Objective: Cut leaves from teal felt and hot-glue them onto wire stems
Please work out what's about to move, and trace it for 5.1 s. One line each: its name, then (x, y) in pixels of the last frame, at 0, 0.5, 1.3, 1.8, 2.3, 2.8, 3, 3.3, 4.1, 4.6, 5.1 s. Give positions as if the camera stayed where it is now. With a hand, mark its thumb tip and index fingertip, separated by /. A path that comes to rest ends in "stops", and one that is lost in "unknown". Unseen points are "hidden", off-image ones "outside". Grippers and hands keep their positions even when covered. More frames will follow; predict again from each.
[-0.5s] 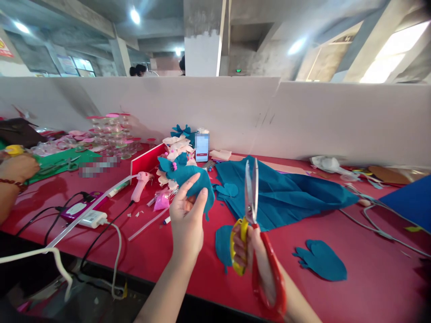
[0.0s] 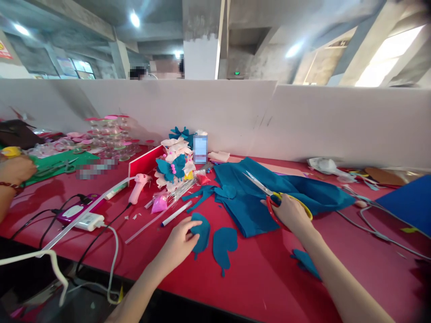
scissors with red and yellow handles: (273, 196) (269, 197) (264, 193) (290, 180) (303, 177) (271, 191) (262, 186) stops
thin wire stem: hidden hidden hidden hidden hidden hidden hidden hidden (203, 221) (206, 227) (209, 232)
left hand: (197, 231)/(202, 221) (198, 251)/(207, 232) (172, 200)/(177, 198) (239, 185)/(239, 184) (255, 177)/(254, 172) (216, 161)/(217, 165) (192, 201)/(194, 203) (191, 225)/(200, 225) (212, 262)/(211, 233) stops
right hand: (263, 199)/(277, 202) (268, 202)/(276, 201) (263, 198)/(269, 197) (288, 187)/(291, 189) (297, 187)/(306, 183) (270, 196)/(274, 194) (263, 192)/(267, 191) (243, 200)/(235, 191) (226, 236)/(213, 228) (229, 239)/(215, 232) (229, 242)/(214, 235)

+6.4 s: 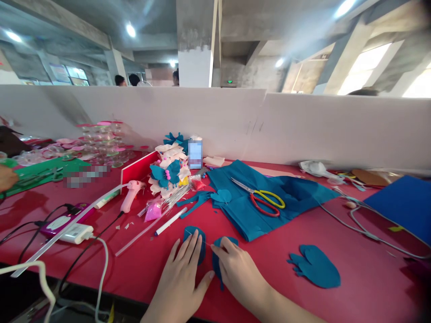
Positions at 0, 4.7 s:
left hand: (208, 270)/(205, 239) (200, 241)/(209, 238)

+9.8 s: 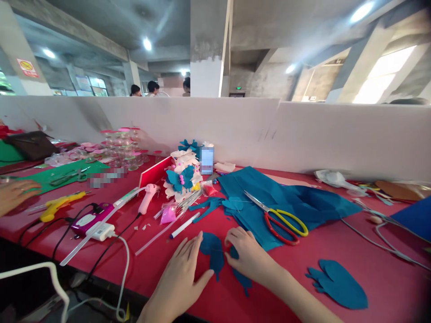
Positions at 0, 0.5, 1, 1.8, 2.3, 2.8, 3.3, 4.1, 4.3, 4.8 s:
pink hot glue gun: (149, 196) (149, 196) (149, 196) (149, 196) (149, 193) (158, 177) (164, 183) (175, 215) (166, 216) (178, 226)
left hand: (207, 269)/(203, 233) (209, 274)/(215, 251) (209, 275)/(214, 250) (171, 243)/(167, 254) (151, 198)/(147, 202) (164, 186)/(153, 185) (168, 194)/(157, 195) (168, 225)/(159, 222) (162, 227)/(152, 226) (174, 235)/(163, 237)
right hand: (230, 250)/(227, 249) (228, 244)/(225, 247) (224, 240)/(221, 244) (234, 240)/(223, 242) (234, 238)/(224, 240) (231, 247)/(216, 241) (229, 250)/(216, 243) stops

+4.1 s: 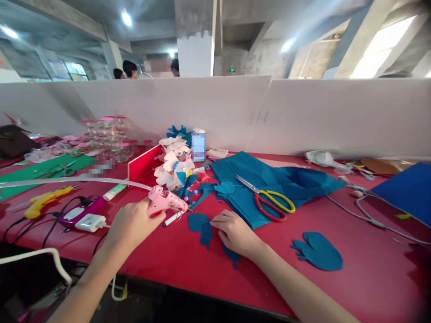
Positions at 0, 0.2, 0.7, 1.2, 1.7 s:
pink hot glue gun: (165, 201) (157, 203) (169, 211) (188, 210) (189, 211)
left hand: (159, 211)/(150, 209) (153, 214)/(143, 214) (166, 220)/(156, 223) (179, 217)/(175, 211) (181, 217)/(177, 213)

